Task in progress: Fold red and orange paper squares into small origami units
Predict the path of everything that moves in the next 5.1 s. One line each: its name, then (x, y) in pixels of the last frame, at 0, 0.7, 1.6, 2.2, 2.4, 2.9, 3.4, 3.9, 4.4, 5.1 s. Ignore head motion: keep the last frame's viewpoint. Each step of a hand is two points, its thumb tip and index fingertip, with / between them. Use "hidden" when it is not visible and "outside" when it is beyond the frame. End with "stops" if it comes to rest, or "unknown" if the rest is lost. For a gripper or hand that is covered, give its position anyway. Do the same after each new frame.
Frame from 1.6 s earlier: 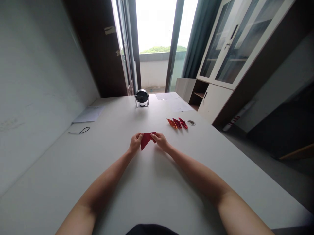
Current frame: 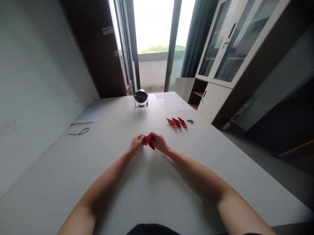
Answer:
red origami paper: (149, 140) (149, 142) (149, 143) (146, 138) (146, 138) (143, 137) (145, 139) (147, 136) (146, 138) (147, 140)
left hand: (146, 135)/(147, 140) (145, 137)/(145, 139) (147, 138)/(147, 140) (142, 135)/(143, 137) (143, 135)/(143, 138) (140, 133)/(141, 137) (142, 133)/(142, 139) (144, 135)/(143, 135) (144, 135)/(144, 136) (144, 136)/(146, 136)
right hand: (151, 140)/(149, 140) (151, 141)/(149, 139) (149, 137)/(149, 139) (153, 132)/(153, 135) (149, 136)/(150, 138) stops

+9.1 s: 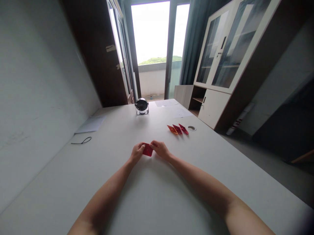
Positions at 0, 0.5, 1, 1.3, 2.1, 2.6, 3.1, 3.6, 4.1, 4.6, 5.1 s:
red origami paper: (148, 150) (147, 150) (147, 151) (148, 152) (149, 148) (147, 145) (148, 146) (147, 142) stops

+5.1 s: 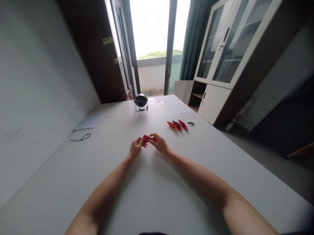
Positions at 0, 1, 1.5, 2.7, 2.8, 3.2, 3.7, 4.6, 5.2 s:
right hand: (150, 140)/(150, 138) (149, 144)/(148, 144) (150, 143)/(149, 144) (148, 142)/(149, 144) (149, 142)/(149, 143) (152, 142)/(151, 142) (152, 140)/(149, 140) stops

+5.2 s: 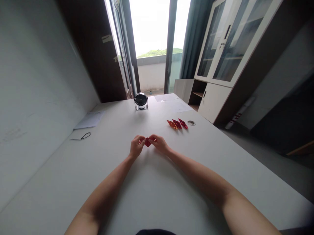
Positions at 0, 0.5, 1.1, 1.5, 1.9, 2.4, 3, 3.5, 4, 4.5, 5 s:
left hand: (146, 140)/(146, 140) (146, 141)/(146, 141) (140, 136)/(140, 138) (142, 138)/(142, 139) (139, 136)/(139, 138) (138, 136)/(138, 136) (146, 140)/(146, 141) (145, 139)/(145, 144) (141, 136)/(142, 142) (140, 136)/(141, 141) (143, 138)/(143, 141)
right hand: (149, 140)/(149, 141) (150, 140)/(150, 141) (153, 139)/(152, 140) (149, 141)/(149, 139) (148, 143)/(150, 144) (151, 142)/(150, 141) (149, 142)/(151, 145) (147, 147)/(148, 146) (148, 146)/(148, 146) (149, 142)/(150, 143) (151, 140)/(152, 142)

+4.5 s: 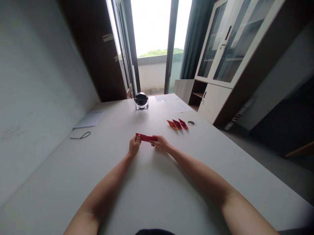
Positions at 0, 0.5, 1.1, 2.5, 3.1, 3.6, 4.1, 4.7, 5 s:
right hand: (150, 142)/(150, 143) (151, 140)/(152, 141) (153, 137)/(153, 136) (150, 143)/(150, 143) (151, 142)/(151, 143) (151, 142)/(151, 143) stops

